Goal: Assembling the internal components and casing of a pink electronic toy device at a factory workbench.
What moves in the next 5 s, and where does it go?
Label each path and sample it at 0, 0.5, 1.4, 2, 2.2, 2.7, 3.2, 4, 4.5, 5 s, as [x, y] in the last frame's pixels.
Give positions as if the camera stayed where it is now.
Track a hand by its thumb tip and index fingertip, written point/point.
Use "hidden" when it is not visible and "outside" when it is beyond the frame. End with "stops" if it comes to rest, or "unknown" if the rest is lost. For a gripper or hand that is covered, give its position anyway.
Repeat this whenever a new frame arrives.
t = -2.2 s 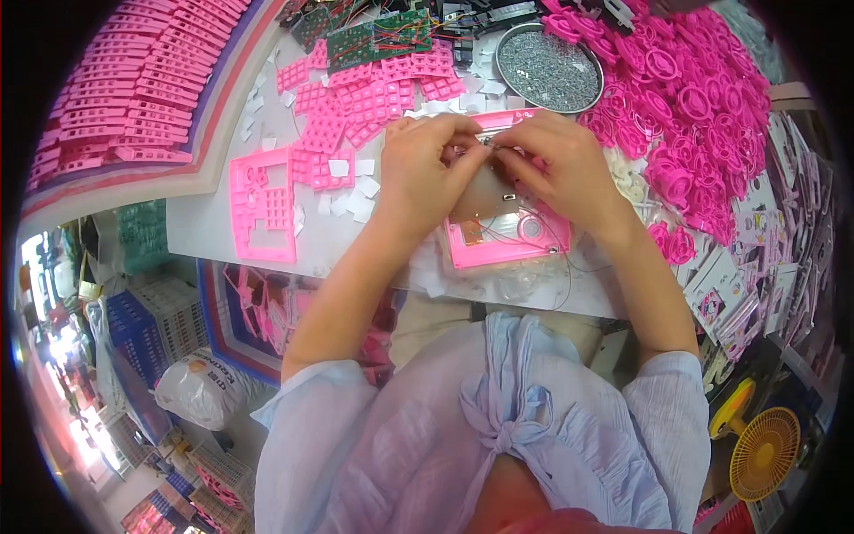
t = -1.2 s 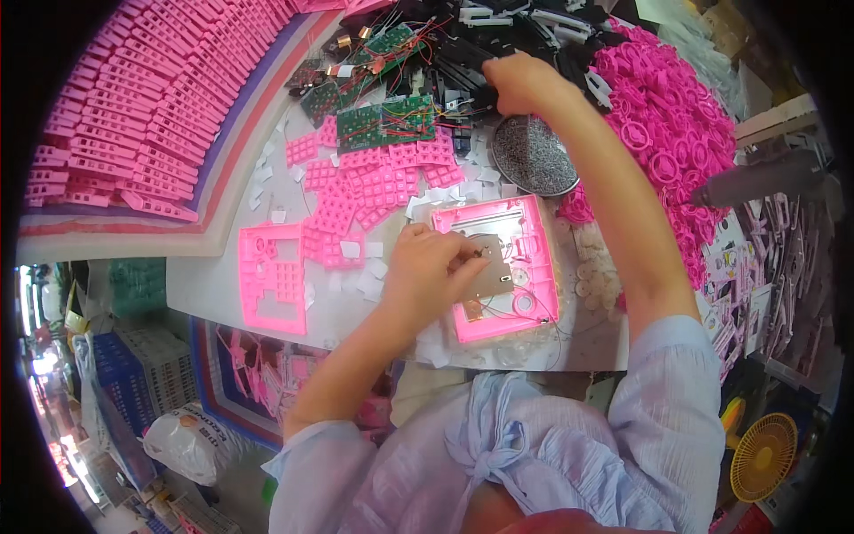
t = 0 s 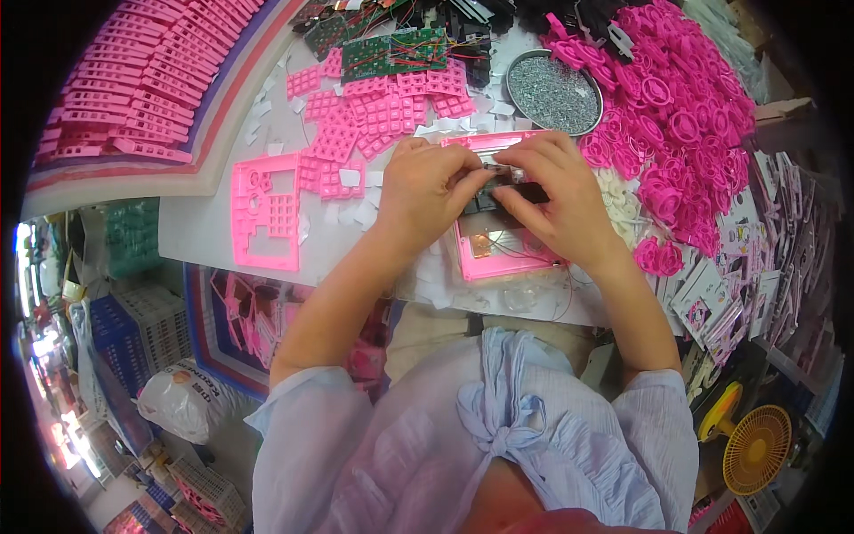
black plastic roller module: [507, 195] [502, 198] [502, 174] [509, 205] [501, 203] [494, 208] [504, 197] [528, 193] [509, 191] [507, 196]
gray electric screwdriver: [782, 149] [782, 149] [782, 149] [782, 149] [782, 149] [782, 149] [695, 58] [744, 212] [731, 170] hidden
left hand: [482, 178]/[475, 168] [468, 184]/[463, 169] [474, 173]/[471, 162] [473, 195]/[480, 184] [478, 181]/[474, 175] [495, 177]/[488, 171] [551, 100]/[547, 91] [529, 205]/[535, 193] [505, 198]/[501, 157] [490, 187]/[498, 177]
right hand: [503, 195]/[505, 160] [534, 222]/[522, 179] [530, 189]/[515, 148] [531, 215]/[508, 181] [529, 216]/[508, 184] [531, 218]/[513, 184] [734, 40]/outside [721, 231]/[710, 137] [668, 150]/[666, 85] [524, 212]/[522, 180]

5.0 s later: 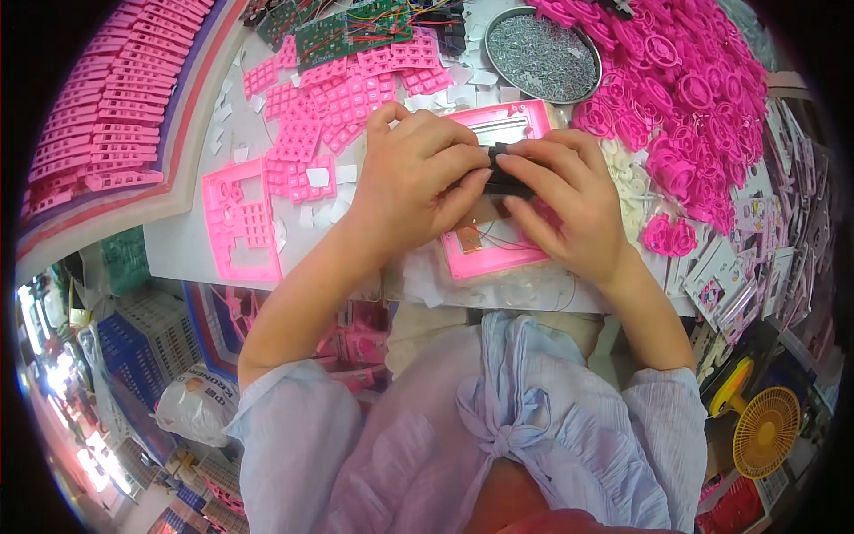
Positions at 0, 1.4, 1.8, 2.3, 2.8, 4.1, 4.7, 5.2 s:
gray electric screwdriver: hidden [740, 74] hidden hidden hidden [708, 103] [748, 135] [685, 126]
left hand: [474, 173]/[483, 160] [491, 159]/[483, 150] [468, 161]/[461, 150] [479, 159]/[476, 146] [468, 207]/[469, 163] [473, 201]/[465, 170] [483, 208]/[465, 175] [486, 209]/[471, 169]
right hand: [516, 198]/[510, 163] [533, 212]/[525, 153] [515, 200]/[495, 157] unknown

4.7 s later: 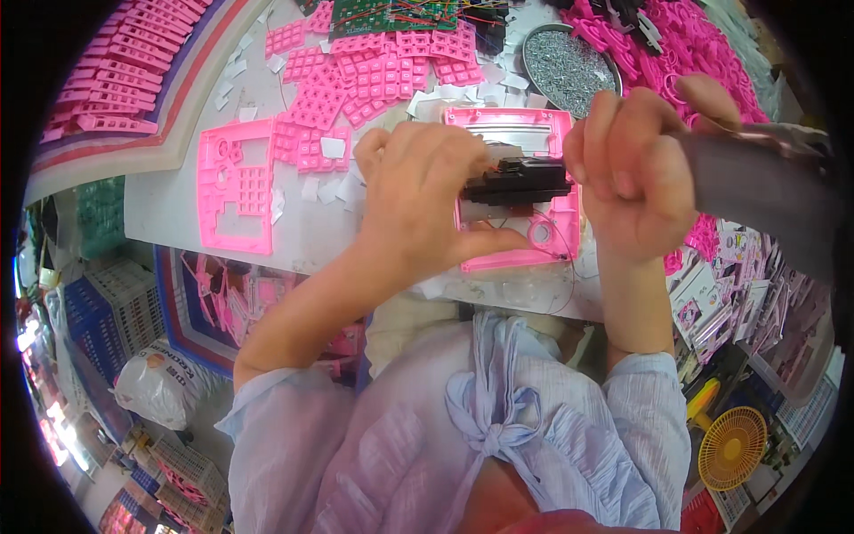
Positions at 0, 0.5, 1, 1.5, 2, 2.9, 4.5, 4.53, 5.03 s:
pink toy casing with circuit board: [515, 200] [515, 200] [515, 200] [515, 200] [515, 200] [515, 200] [518, 187] [508, 180] hidden
black plastic roller module: [518, 182] [509, 180] [512, 183] [516, 127] [510, 123] [499, 126] [481, 115] [452, 115] hidden
gray electric screwdriver: [754, 176] [701, 159] [684, 139] [763, 93] [742, 79] [693, 53] [648, 38] hidden hidden
left hand: [504, 203]/[496, 167] [500, 205]/[496, 164] [498, 208]/[500, 168] [485, 197]/[452, 131] [493, 198]/[486, 132] [567, 70]/[560, 64] [481, 142]/[483, 106] [455, 145]/[455, 108] [342, 315]/[340, 264]
right hand: [667, 146]/[689, 43] [560, 144]/[591, 62] [508, 165]/[527, 77] [543, 140]/[535, 117] [542, 146]/[535, 104] [741, 31]/outside [610, 51]/[603, 20] [624, 59]/[621, 33] [592, 179]/[597, 171]

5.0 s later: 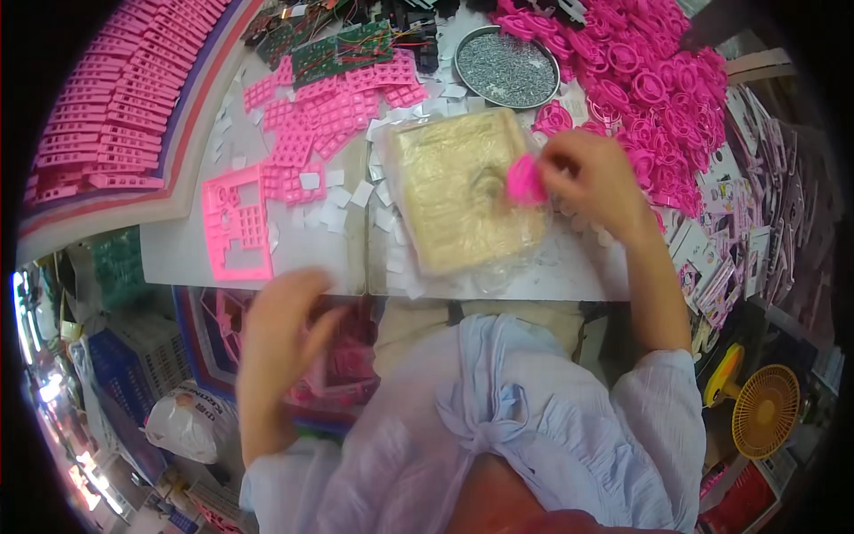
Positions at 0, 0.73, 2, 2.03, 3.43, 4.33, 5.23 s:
round magenta knob: [526, 182] [494, 195] stops
pink toy casing frame: hidden hidden [164, 31] [182, 35] [482, 148] [519, 149] [450, 156]
Hello Kitty printed faceplate: hidden hidden hidden hidden [798, 159] [544, 205] [429, 191]
left hand: [334, 326]/[325, 280] [280, 2]/[278, 7] [136, 49]/[128, 38] [134, 72]/[127, 54] [437, 195]/[443, 173] [462, 190]/[463, 165] [440, 215]/[328, 140]
right hand: [543, 161]/[548, 153] [540, 185]/[540, 164] [715, 212]/[726, 198] [727, 210]/[740, 195] [791, 160]/[800, 164] [533, 296]/[524, 278] [487, 231]/[485, 181]

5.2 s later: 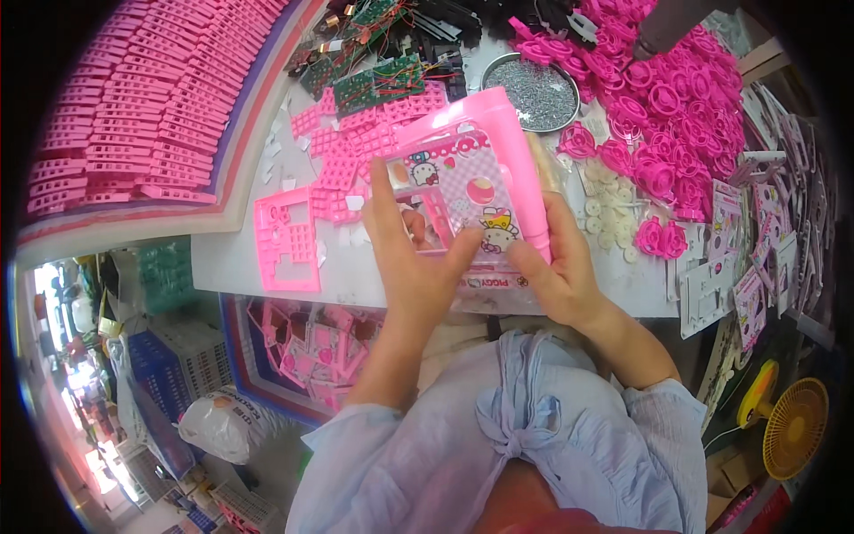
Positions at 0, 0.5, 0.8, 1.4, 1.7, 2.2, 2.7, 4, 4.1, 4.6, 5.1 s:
pink toy casing frame: [478, 180] [473, 196] [468, 204] [483, 198] [471, 205] [475, 136] [500, 213] [501, 209] [502, 210] [501, 211] [497, 200]
Hello Kitty printed faceplate: [460, 211] [460, 223] [463, 234] [478, 218] [461, 226] [469, 160] [494, 221] [501, 218] [500, 219] [496, 197] [494, 187]
left hand: [472, 233]/[373, 167] [469, 243]/[383, 181] [431, 210]/[379, 176] [400, 207]/[423, 212] [385, 216]/[414, 210] [390, 131]/[409, 129] [442, 255]/[458, 230] [477, 239]/[447, 183] [477, 241]/[448, 181] [503, 268]/[511, 235] [488, 247]/[497, 222]
right hand: [510, 246]/[509, 202] [499, 277]/[511, 210] [525, 276]/[505, 213] [535, 271]/[531, 214] [508, 285]/[509, 226] [530, 210]/[527, 156] [552, 205]/[530, 166] [555, 208]/[530, 168] [555, 208]/[529, 168] [552, 204]/[536, 171] [550, 202]/[539, 169]

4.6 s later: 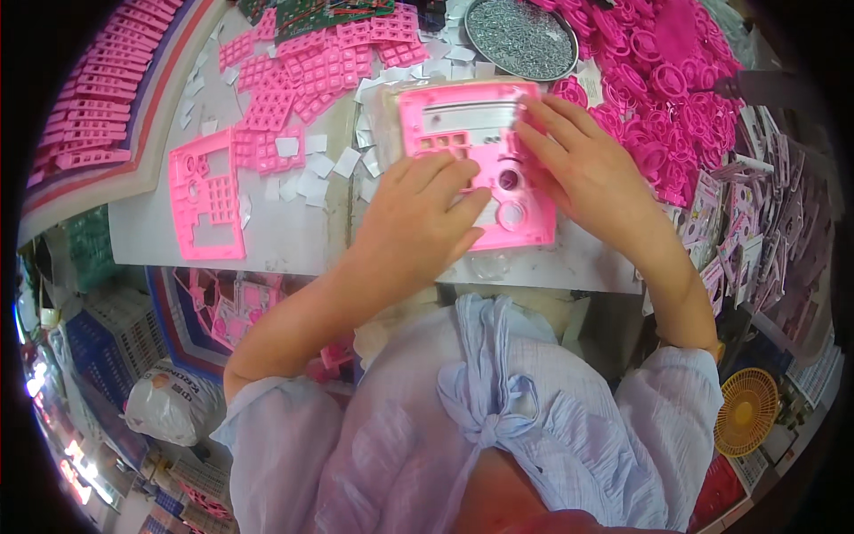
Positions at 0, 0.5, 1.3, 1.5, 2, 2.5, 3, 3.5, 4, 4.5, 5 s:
pink toy casing frame: [478, 166] [475, 151] [474, 153] [480, 151] [467, 151] [463, 154] [461, 158] [468, 162] stops
Hello Kitty printed faceplate: [474, 147] [473, 136] [471, 139] [478, 140] [467, 148] [462, 133] [463, 133] [469, 158] hidden hidden hidden
small white plastic gear: hidden hidden hidden hidden [515, 252] [506, 167] [503, 167] [498, 168] [492, 168] hidden hidden
pink button keypad: hidden hidden hidden hidden hidden hidden hidden hidden [414, 116] [447, 172] [433, 158]
left hand: [471, 232]/[486, 195] [456, 206]/[471, 178] [439, 226]/[464, 184] [449, 220]/[474, 188] [510, 256]/[506, 263] [471, 210]/[470, 175] [469, 214]/[473, 178] [392, 25]/[391, 13] [381, 107]/[404, 114] [369, 195]/[380, 175] [305, 124]/[309, 116]
right hand: [535, 163]/[523, 123] [533, 161]/[527, 121] [598, 168]/[597, 132] [575, 204]/[573, 189] [527, 270]/[523, 255] [517, 162]/[519, 147] [505, 155]/[507, 136] [511, 163]/[511, 143] [463, 165]/[450, 129] [453, 156]/[464, 143] [449, 213]/[433, 137]

